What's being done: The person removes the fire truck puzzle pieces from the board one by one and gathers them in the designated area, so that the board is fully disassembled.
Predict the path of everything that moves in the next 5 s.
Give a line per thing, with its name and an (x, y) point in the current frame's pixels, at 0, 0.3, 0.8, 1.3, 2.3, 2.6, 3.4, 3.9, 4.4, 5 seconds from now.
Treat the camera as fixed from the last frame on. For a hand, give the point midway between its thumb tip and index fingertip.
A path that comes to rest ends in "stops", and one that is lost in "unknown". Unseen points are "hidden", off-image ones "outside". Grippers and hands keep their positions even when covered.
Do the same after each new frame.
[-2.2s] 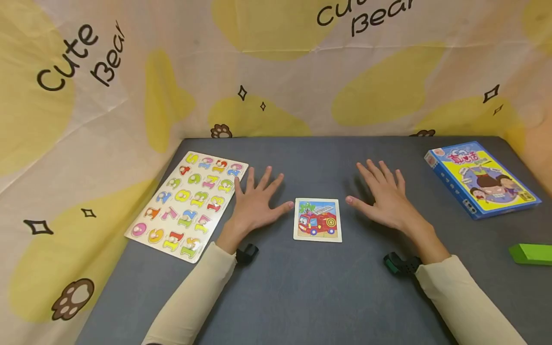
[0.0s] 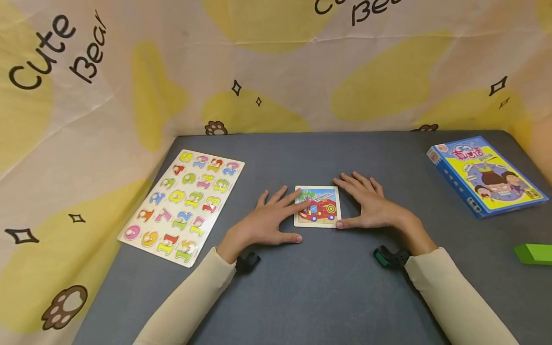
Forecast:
left hand: (304, 220) (307, 232) (308, 236) unknown

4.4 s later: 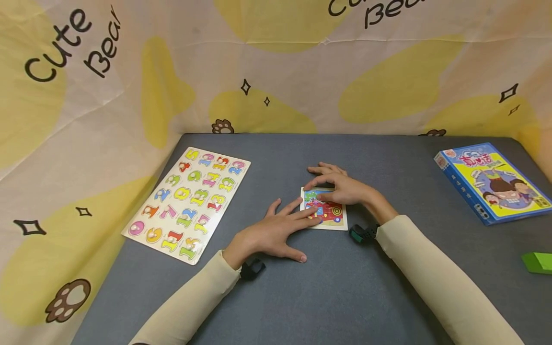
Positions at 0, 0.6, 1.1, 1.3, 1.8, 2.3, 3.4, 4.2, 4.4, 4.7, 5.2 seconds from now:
green and blue corner puzzle piece: (310, 196) (311, 195) (309, 196) (310, 195) (315, 184) (321, 168) (318, 154) (318, 149) stops
right hand: (309, 194) (309, 194) (307, 195) (306, 196) (312, 184) (319, 167) (319, 153) (318, 148) (320, 147) (323, 150) (325, 178)

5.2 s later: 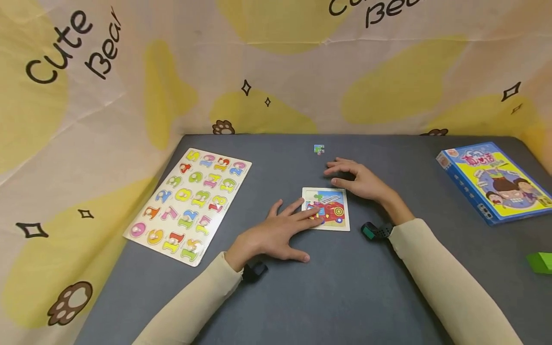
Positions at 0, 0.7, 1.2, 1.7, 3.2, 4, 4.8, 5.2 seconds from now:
right hand: (326, 178) (320, 197) (321, 197) (323, 197) (321, 197) (321, 197) (321, 197) (325, 192)

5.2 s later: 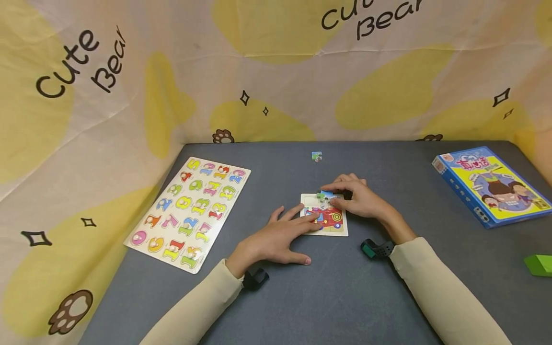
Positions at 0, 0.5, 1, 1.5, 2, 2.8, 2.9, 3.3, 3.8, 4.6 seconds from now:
blue and green edge puzzle piece: (326, 196) (333, 186) (339, 173) (339, 164) (338, 159) stops
right hand: (323, 197) (331, 186) (338, 172) (337, 162) (337, 157) (337, 155) (336, 155) (337, 154) (339, 151) (349, 160)

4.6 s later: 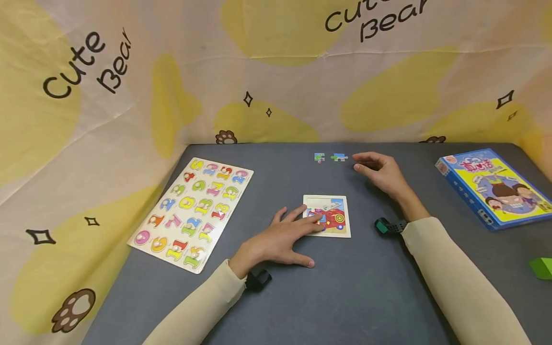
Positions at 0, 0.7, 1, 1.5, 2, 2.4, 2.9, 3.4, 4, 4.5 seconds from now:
blue corner puzzle piece with ladder: (338, 203) (338, 203) (338, 203) (338, 203) (338, 203) (337, 203) (338, 202) (339, 203) (340, 200) (350, 187)
right hand: (351, 162) (334, 206) (333, 210) (333, 210) (332, 210) (331, 208) (333, 206) (334, 204) (336, 200) (347, 187)

